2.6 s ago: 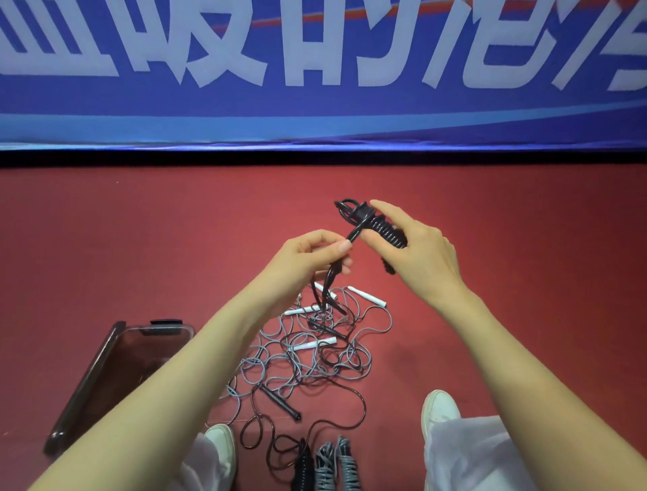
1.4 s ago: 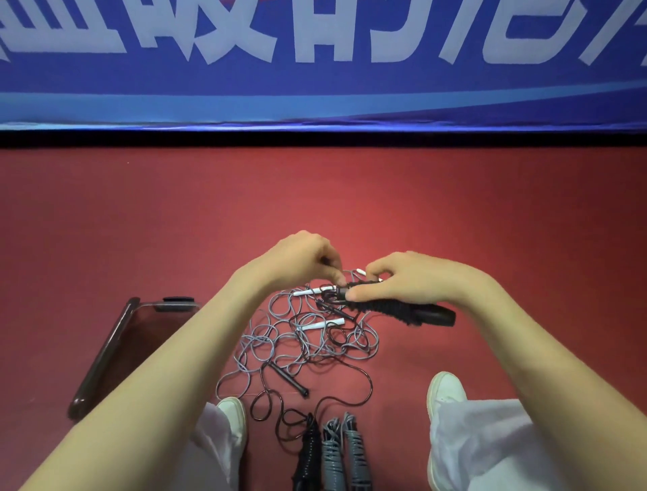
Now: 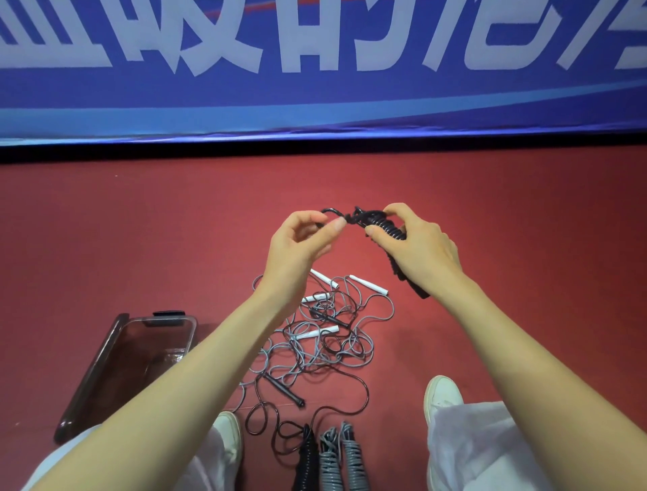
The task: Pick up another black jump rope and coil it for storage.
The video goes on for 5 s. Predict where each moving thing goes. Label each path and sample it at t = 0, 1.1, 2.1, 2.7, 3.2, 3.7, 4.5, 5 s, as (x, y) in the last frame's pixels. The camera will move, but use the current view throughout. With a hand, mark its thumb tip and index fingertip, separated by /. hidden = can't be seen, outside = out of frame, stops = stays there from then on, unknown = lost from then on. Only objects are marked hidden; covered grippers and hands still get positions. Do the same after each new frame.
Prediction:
black jump rope with thick handles: (392, 243) (407, 242) (381, 252) (383, 240) (383, 263) (367, 253) (342, 266) (319, 258)
left hand: (344, 226)/(327, 223) (352, 252)/(363, 254) (360, 256)/(353, 258) (361, 263)/(354, 277) (354, 262)/(360, 263) (361, 248)/(364, 226) (349, 248)/(346, 216) (330, 227)/(333, 220)
right hand: (368, 223)/(380, 217) (390, 206)/(395, 213) (361, 250)/(368, 225) (361, 236)/(368, 218) (358, 233)/(360, 226) (360, 213)/(375, 227) (375, 216)/(370, 216) (364, 229)/(356, 218)

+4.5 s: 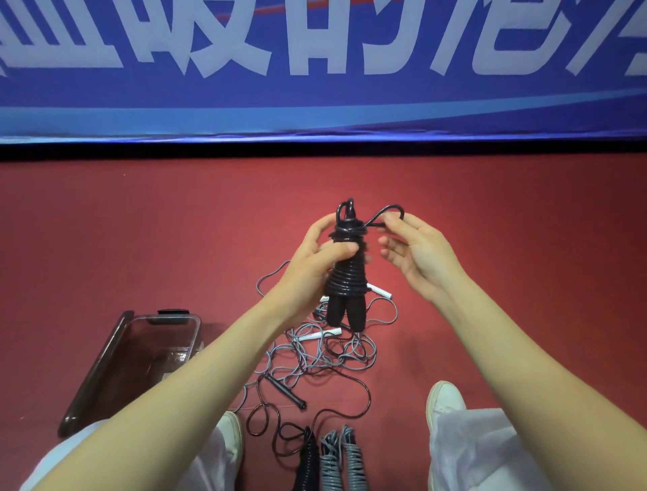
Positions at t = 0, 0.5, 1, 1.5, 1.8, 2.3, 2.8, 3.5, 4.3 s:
black jump rope with thick handles: (348, 268) (325, 259) (344, 266) (348, 279) (352, 282) (345, 272) (339, 279) (340, 278) (336, 296)
left hand: (355, 251)/(352, 218) (336, 229)/(339, 222) (353, 246)/(350, 212) (362, 259)/(362, 225) (367, 265)/(368, 234) (351, 245)/(352, 218) (360, 254)/(361, 221) (357, 250)/(361, 220) (366, 247)/(361, 261)
right hand: (381, 219)/(376, 219) (371, 232)/(362, 220) (374, 221)/(371, 217) (374, 238)/(377, 238) (365, 233)/(388, 234) (362, 239)/(365, 222) (368, 235)/(387, 226) (361, 231)/(369, 227) (352, 234)/(354, 242)

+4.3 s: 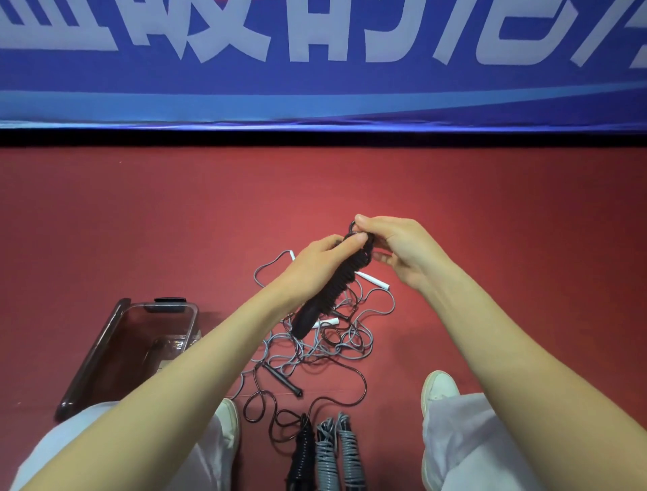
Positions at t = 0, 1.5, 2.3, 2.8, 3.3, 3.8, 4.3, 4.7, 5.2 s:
black jump rope with thick handles: (334, 283) (339, 293) (371, 436) (355, 448) (361, 455) stops
black jump rope with slim handles: (310, 370) (310, 370) (310, 370) (310, 370) (310, 370) (281, 367) (280, 363) (289, 354) (273, 344)
left hand: (365, 234)/(360, 248) (330, 252)/(343, 267) (339, 449)/(345, 434) (309, 463)/(313, 429) (291, 413)/(294, 398) (282, 369)/(275, 383) (283, 364)/(282, 367) (295, 338)/(301, 338) (279, 319)/(275, 330)
right hand: (351, 221)/(353, 229) (330, 303)/(338, 256) (370, 452)/(372, 412) (353, 455)/(356, 417) (335, 407)/(338, 382) (311, 393)/(306, 393) (314, 374)/(313, 369) (331, 341)/(334, 335) (341, 373)/(334, 374)

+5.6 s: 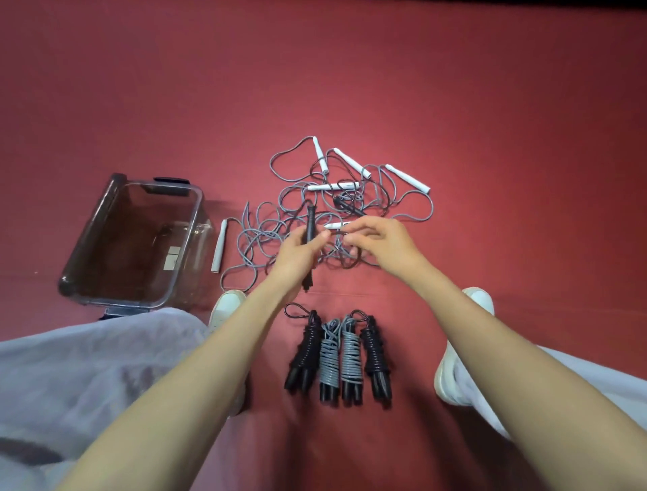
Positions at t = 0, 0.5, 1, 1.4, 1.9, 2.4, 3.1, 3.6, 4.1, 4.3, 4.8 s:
black jump rope with slim handles: (309, 246) (263, 254) (285, 208) (317, 214) (324, 200) (323, 184) (298, 209) (327, 214) (329, 193) (334, 186) (371, 100)
left hand: (327, 234)/(325, 236) (273, 239)/(272, 242) (293, 202)/(291, 204) (321, 213)/(320, 211) (326, 201)/(323, 199) (333, 159)/(335, 157) (309, 217)/(302, 208) (323, 219)/(317, 211) (320, 194)/(312, 183) (320, 181)/(311, 169) (362, 90)/(347, 84)
right hand: (347, 241)/(344, 233) (347, 238)/(345, 237) (361, 221)/(353, 215) (350, 208)/(350, 199) (358, 176)/(366, 165) (367, 157)/(366, 151) (400, 230)/(393, 228) (364, 222)/(370, 213) (384, 194)/(389, 194) (399, 197)/(409, 202) (479, 87)/(468, 88)

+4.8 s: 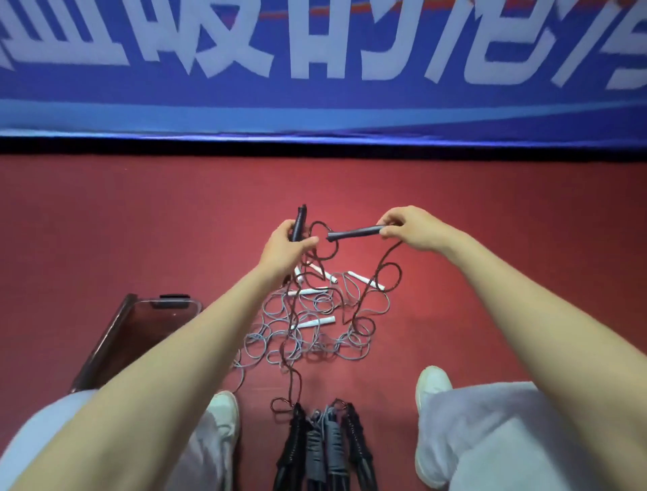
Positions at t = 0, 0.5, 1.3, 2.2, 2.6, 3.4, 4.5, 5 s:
black jump rope with slim handles: (326, 238) (332, 253) (336, 245) (349, 234) (355, 234) (342, 216) (378, 191) (378, 189)
left hand: (318, 237)/(310, 233) (341, 243)/(342, 244) (317, 245)/(312, 258) (353, 236)/(346, 225) (357, 237)/(352, 227) (319, 176)/(317, 188) (352, 203)/(362, 212) (366, 231)/(360, 229)
right hand: (381, 232)/(376, 232) (357, 239)/(348, 236) (363, 234)/(373, 250) (348, 219)/(343, 222) (347, 221)/(346, 220) (327, 235)/(332, 214) (368, 171)/(369, 184) (367, 169)/(364, 183)

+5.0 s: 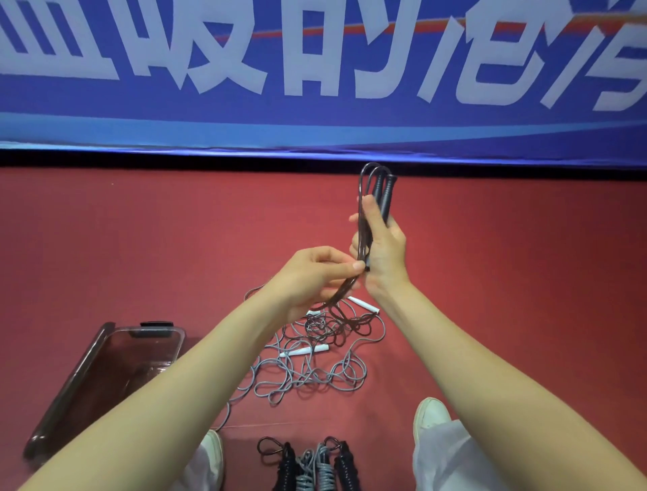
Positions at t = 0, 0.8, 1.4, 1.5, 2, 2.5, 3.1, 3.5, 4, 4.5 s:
black jump rope with slim handles: (374, 223) (339, 235) (333, 246) (334, 249) (327, 247) (337, 242) (333, 250) (328, 247) (317, 234) (316, 237)
left hand: (362, 268)/(355, 266) (315, 214)/(321, 221) (294, 210)/(302, 211) (296, 210)/(301, 212) (290, 199)/(290, 201) (327, 232)/(321, 223) (330, 234)/(331, 226) (326, 228)/(325, 224) (314, 214)/(310, 210) (312, 214)/(312, 210)
right hand: (362, 200)/(359, 216) (318, 238)/(329, 223) (311, 267)/(321, 249) (310, 269)/(320, 253) (306, 266)/(319, 260) (317, 259)/(314, 242) (311, 273)/(307, 266) (309, 269)/(301, 267) (306, 256)/(299, 243) (304, 266)/(304, 273)

